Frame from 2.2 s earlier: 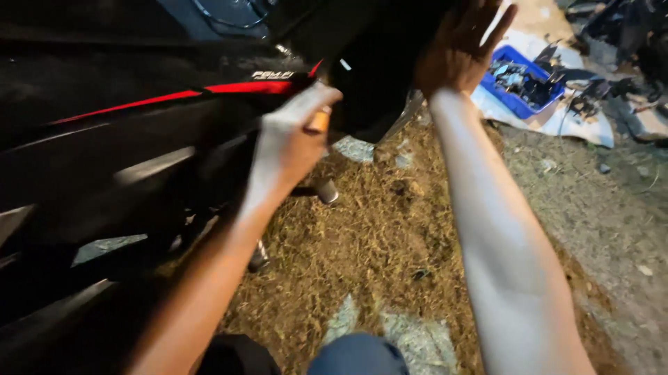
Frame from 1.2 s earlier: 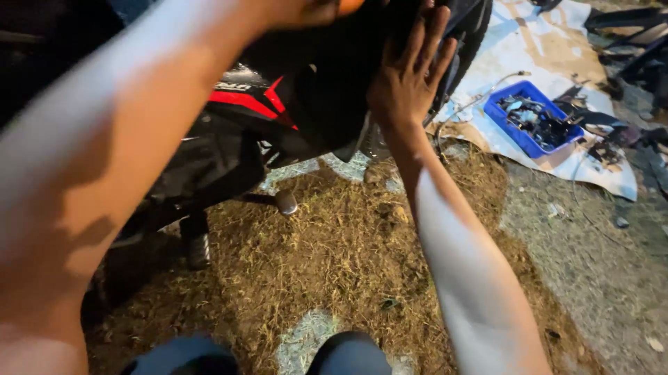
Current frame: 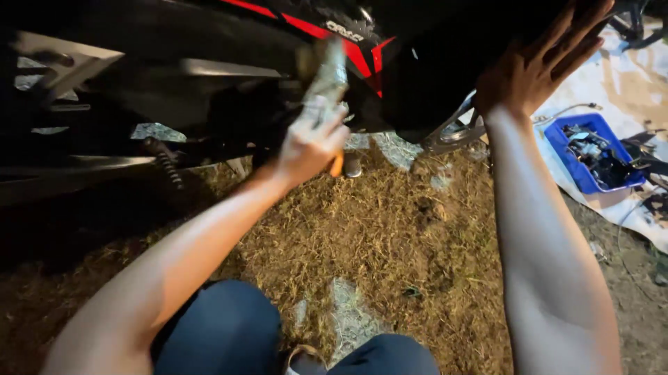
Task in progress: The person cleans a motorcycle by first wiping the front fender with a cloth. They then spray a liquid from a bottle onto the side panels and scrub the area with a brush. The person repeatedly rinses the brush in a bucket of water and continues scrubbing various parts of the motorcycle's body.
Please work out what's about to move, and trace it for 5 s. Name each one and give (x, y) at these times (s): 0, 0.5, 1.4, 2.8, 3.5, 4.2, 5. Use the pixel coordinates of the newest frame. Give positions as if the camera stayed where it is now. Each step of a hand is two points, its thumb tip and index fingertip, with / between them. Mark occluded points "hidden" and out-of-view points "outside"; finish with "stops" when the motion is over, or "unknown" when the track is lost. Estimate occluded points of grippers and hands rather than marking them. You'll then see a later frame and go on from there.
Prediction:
paintbrush with orange-tipped handle: (327, 96) (323, 114) (376, 151) hidden (379, 156) (343, 192) (410, 97)
left hand: (337, 136)/(336, 131) (332, 120)/(332, 117) (388, 152)/(392, 154) outside (383, 159)/(383, 153) (348, 186)/(348, 183) (417, 93)/(425, 86)
right hand: (507, 41)/(577, 5) (539, 27)/outside (494, 54)/(526, 20) (535, 21)/outside (547, 3)/outside (560, 2)/outside (542, 11)/outside

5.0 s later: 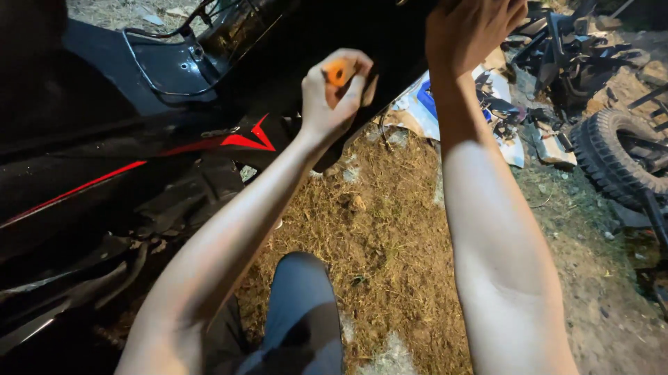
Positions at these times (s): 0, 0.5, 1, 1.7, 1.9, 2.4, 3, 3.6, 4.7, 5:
paintbrush with orange-tipped handle: (349, 79) (355, 72) (324, 92) (299, 109) (300, 105) (319, 122) (313, 129) (330, 100) (374, 74) (360, 115)
left hand: (355, 75)/(363, 67) (364, 73)/(372, 64) (372, 53)/(364, 55) (316, 114)/(306, 104) (317, 112)/(307, 104) (337, 119)/(334, 115) (330, 122)/(325, 125) (343, 94)/(340, 92) (392, 83)/(387, 80) (372, 121)/(370, 118)

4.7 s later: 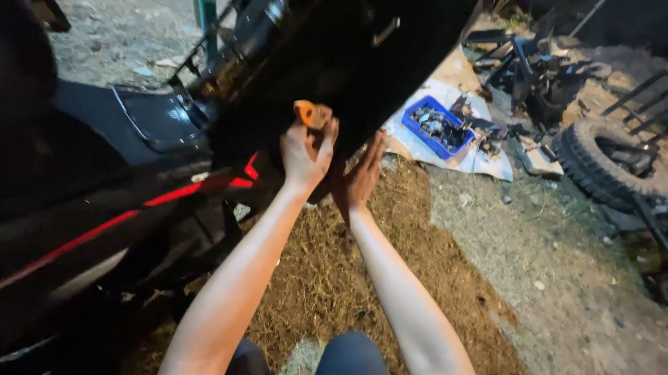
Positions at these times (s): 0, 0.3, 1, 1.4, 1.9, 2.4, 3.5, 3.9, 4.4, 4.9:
paintbrush with orange-tipped handle: (313, 115) (313, 148) (306, 170) (335, 142) (314, 147) (294, 165) (287, 175) (316, 181) (297, 182) (309, 166)
left hand: (331, 119)/(326, 117) (326, 152)/(323, 150) (318, 171)/(310, 162) (345, 137)/(341, 134) (323, 144)/(319, 143) (316, 157)/(304, 156) (304, 170)/(295, 164) (319, 180)/(309, 179) (296, 173)/(290, 175) (321, 160)/(311, 157)
right hand: (340, 153)/(379, 132) (347, 156)/(387, 136) (348, 161)/(355, 153) (349, 167)/(339, 167) (357, 153)/(348, 160) (358, 157)/(356, 156) (380, 164)/(390, 165) (381, 162)/(390, 162) (380, 163)/(398, 161) (371, 156)/(404, 152)

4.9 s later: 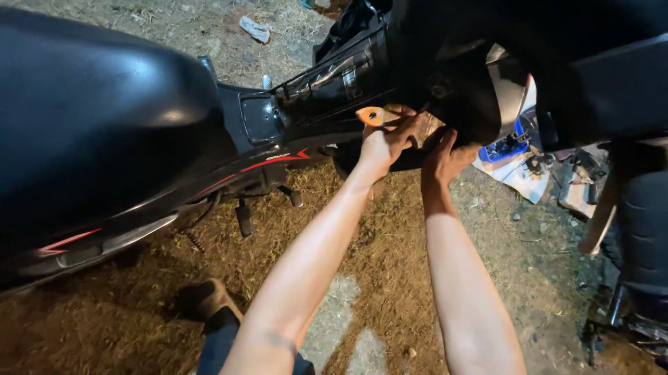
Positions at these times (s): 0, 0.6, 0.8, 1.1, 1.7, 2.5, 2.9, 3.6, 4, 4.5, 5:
paintbrush with orange-tipped handle: (402, 121) (355, 121) (319, 125) (277, 138) (251, 119) (257, 118) (266, 119) (254, 124) (296, 108) (273, 107) (249, 107)
left hand: (416, 120)/(408, 113) (355, 123)/(352, 120) (322, 128)/(320, 127) (282, 134)/(278, 133) (250, 111)/(252, 102) (263, 115)/(266, 114) (278, 116)/(275, 116) (259, 117)/(256, 119) (303, 94)/(303, 95) (275, 96)/(270, 98) (257, 99)/(257, 100)
right hand: (453, 130)/(485, 138) (444, 132)/(481, 147) (438, 134)/(472, 149) (433, 135)/(464, 151) (434, 135)/(466, 149) (434, 133)/(458, 146) (371, 148)/(398, 132) (350, 123)/(356, 109) (355, 123)/(361, 103) (347, 124)/(362, 104) (347, 122)/(361, 104)

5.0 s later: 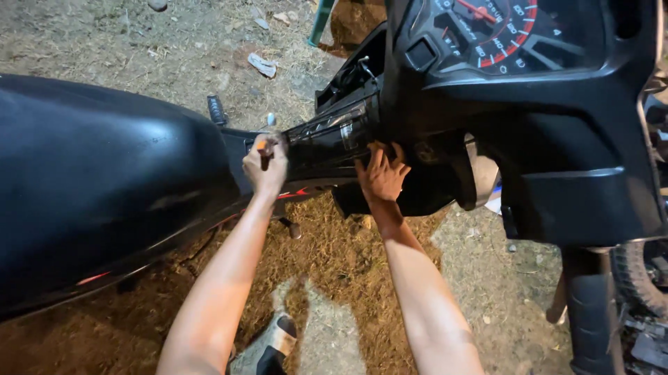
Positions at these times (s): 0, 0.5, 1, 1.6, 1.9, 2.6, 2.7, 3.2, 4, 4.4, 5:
paintbrush with orange-tipped handle: (269, 147) (305, 159) (234, 178) (117, 209) (71, 226) outside outside outside outside outside outside
left hand: (276, 140)/(276, 140) (318, 150)/(309, 146) (241, 169)/(230, 166) (104, 202)/(101, 201) (52, 218)/(55, 218) outside outside outside outside outside outside
right hand: (358, 160)/(372, 145) (338, 180)/(354, 160) (274, 207)/(281, 182) (175, 237)/(171, 210) (134, 243)/(123, 218) outside outside outside outside outside outside

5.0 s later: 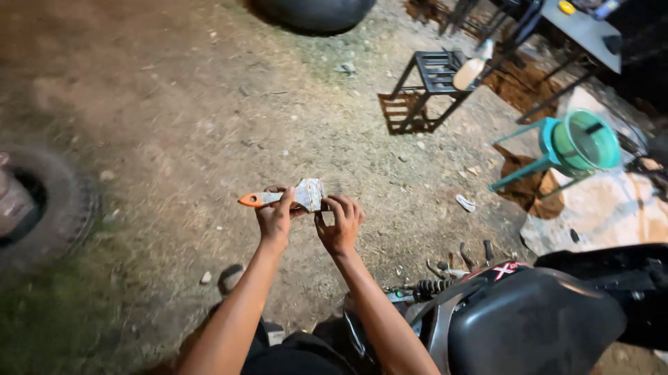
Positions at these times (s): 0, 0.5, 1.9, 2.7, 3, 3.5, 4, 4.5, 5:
paintbrush with orange-tipped handle: (293, 196) (357, 127) (510, 93) (574, 95) (581, 117) (564, 138) (543, 152) (553, 144) (545, 146)
left hand: (290, 190)/(285, 190) (358, 119)/(353, 119) (514, 86)/(510, 88) (576, 92)/(572, 94) (583, 114)/(579, 117) (566, 135)/(560, 136) (544, 150)/(541, 151) (553, 142)/(550, 140) (544, 143)/(541, 140)
right hand: (319, 214)/(325, 200) (371, 148)/(383, 137) (516, 104)/(530, 98) (582, 102)/(592, 99) (591, 124)/(599, 123) (567, 149)/(571, 151) (546, 158)/(547, 161) (547, 157)/(547, 161) (537, 158)/(534, 161)

